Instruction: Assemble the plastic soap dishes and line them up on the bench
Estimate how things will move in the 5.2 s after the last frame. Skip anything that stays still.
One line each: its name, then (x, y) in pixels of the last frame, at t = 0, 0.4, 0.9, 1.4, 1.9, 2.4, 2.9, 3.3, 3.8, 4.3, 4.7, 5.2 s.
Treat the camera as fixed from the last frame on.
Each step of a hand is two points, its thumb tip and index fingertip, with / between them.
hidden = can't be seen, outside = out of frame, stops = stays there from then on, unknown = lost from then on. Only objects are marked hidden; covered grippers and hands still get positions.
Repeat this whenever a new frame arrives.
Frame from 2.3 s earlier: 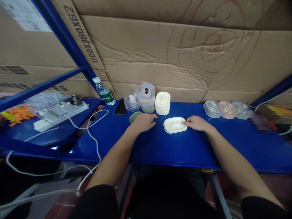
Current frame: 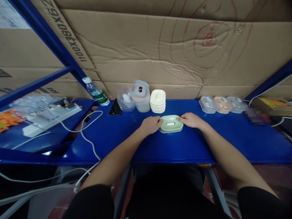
clear plastic lid: (126, 97) (126, 97) (125, 98) (125, 96) (124, 95) (113, 88) (132, 88) (170, 115) (171, 115) (171, 120) stops
left hand: (163, 120)/(159, 123) (160, 117)/(159, 114) (130, 103)/(125, 96) (133, 102)/(125, 96) (133, 101)/(120, 90) (125, 96)/(103, 85) (143, 104)/(119, 85) (159, 118)/(161, 109) (163, 115)/(160, 105) (167, 120)/(165, 117) (167, 121)/(165, 122) (165, 119)/(165, 121)
right hand: (176, 119)/(183, 124) (176, 120)/(184, 125) (176, 119)/(184, 125) (176, 119)/(184, 125) (176, 119)/(184, 124) (176, 120)/(184, 125) (176, 119)/(184, 124) (179, 116)/(178, 106) (179, 117)/(183, 122) (177, 116)/(186, 126) (177, 118)/(186, 128) (180, 128)/(174, 119)

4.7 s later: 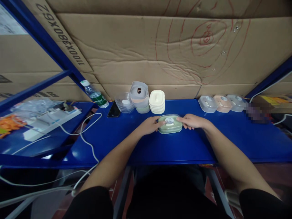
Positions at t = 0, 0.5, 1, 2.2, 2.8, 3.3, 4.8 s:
green slotted soap dish tray: (170, 125) (171, 124) (193, 106) stops
clear plastic lid: (170, 122) (171, 121) (193, 104) stops
cream soap dish base: (157, 97) (157, 97) (157, 97) (157, 97) (166, 94) (168, 125) (163, 132)
left hand: (166, 122)/(165, 123) (164, 119)/(164, 122) (166, 124)/(163, 119) (167, 128)/(165, 121) (166, 128)/(165, 120) (160, 120)/(161, 116) (141, 101)/(136, 94)
right hand: (176, 119)/(186, 129) (179, 129)/(173, 120) (193, 112)/(193, 102) (164, 112)/(163, 101) (167, 103)/(167, 100) (163, 127)/(168, 126) (174, 121)/(173, 119)

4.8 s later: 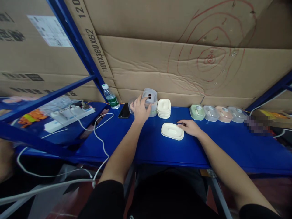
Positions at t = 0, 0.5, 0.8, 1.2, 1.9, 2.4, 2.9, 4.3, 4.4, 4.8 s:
gray slotted soap dish tray: (150, 96) (156, 92) (178, 115) (175, 118) (173, 130) (173, 126) (173, 123) stops
left hand: (151, 105)/(147, 99) (153, 105)/(151, 105) (165, 115)/(164, 118) (166, 116)/(165, 111) (168, 125)/(164, 128) (168, 124)/(164, 125) (168, 124)/(165, 119) (172, 132)/(168, 117) stops
right hand: (179, 125)/(177, 124) (178, 125)/(177, 123) (182, 119)/(182, 115) (181, 120)/(185, 126) (180, 128)/(188, 139) (179, 123)/(185, 132) (180, 120)/(185, 128) (181, 118)/(185, 128) (182, 118)/(186, 128) (180, 120)/(185, 129)

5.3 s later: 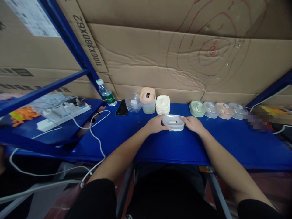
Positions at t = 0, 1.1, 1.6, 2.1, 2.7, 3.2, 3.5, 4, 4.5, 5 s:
gray slotted soap dish tray: (173, 122) (172, 121) (172, 120) (172, 122) (171, 123) (167, 124) stops
clear plastic lid: (134, 102) (134, 102) (134, 102) (134, 102) (134, 102) (130, 98) (133, 86) (169, 115) (168, 121) (168, 122)
left hand: (170, 129)/(168, 115) (168, 130)/(166, 113) (168, 130)/(165, 114) (169, 131)/(166, 115) (138, 103)/(133, 97) (134, 102)/(128, 100) (131, 97)/(129, 99) (160, 107)/(159, 118) (162, 112)/(161, 120) (164, 114)/(160, 122)
right hand: (181, 116)/(185, 126) (180, 117)/(184, 126) (179, 116)/(184, 125) (178, 118)/(183, 126) (178, 118)/(184, 127) (176, 123)/(181, 129) (179, 119)/(183, 124) (180, 118)/(181, 123) (177, 119)/(181, 128) (176, 121)/(181, 130)

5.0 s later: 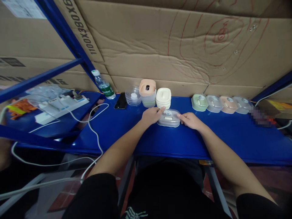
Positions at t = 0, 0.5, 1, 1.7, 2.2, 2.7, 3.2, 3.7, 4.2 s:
gray slotted soap dish tray: (169, 119) (169, 119) (178, 115) (184, 107) (184, 105) (185, 102) stops
clear plastic lid: (169, 116) (169, 116) (178, 112) (185, 105) (184, 103) (185, 100) stops
cream soap dish base: (163, 95) (163, 95) (163, 95) (163, 95) (163, 95) (163, 95) (164, 97) (172, 95) (171, 114)
left hand: (164, 107)/(160, 116) (164, 108)/(162, 116) (166, 110)/(165, 109) (169, 118)/(168, 113) (169, 120)/(169, 115) (170, 118)/(170, 110) (167, 113)/(165, 106) (167, 112)/(163, 112) (166, 114)/(156, 117)
right hand: (177, 115)/(182, 124) (177, 115)/(180, 108) (180, 121)/(177, 110) (185, 113)/(182, 108) (184, 113)/(182, 102) (182, 111)/(182, 103) (179, 112)/(180, 104) (186, 106)/(184, 99) (180, 110)/(183, 120)

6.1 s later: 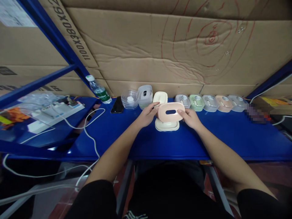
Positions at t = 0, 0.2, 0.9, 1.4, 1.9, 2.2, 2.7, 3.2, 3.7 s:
pink slotted soap dish tray: (171, 112) (168, 114) (167, 122) stops
clear plastic lid: (130, 99) (130, 99) (130, 99) (130, 99) (130, 99) (126, 95) (164, 109) (167, 111) (167, 118)
left hand: (160, 107)/(160, 105) (162, 114)/(161, 111) (161, 119)/(158, 122) (152, 105)/(150, 103) (136, 103)/(130, 102) (131, 98)/(126, 98) (146, 103)/(151, 111) (161, 110)/(158, 102) (162, 117)/(160, 118)
right hand: (179, 109)/(180, 117) (175, 112)/(180, 121) (172, 119)/(181, 127) (172, 120)/(180, 126) (172, 120)/(180, 126) (172, 120)/(180, 127) (176, 116)/(175, 108) (178, 112)/(181, 120) (176, 116)/(182, 125)

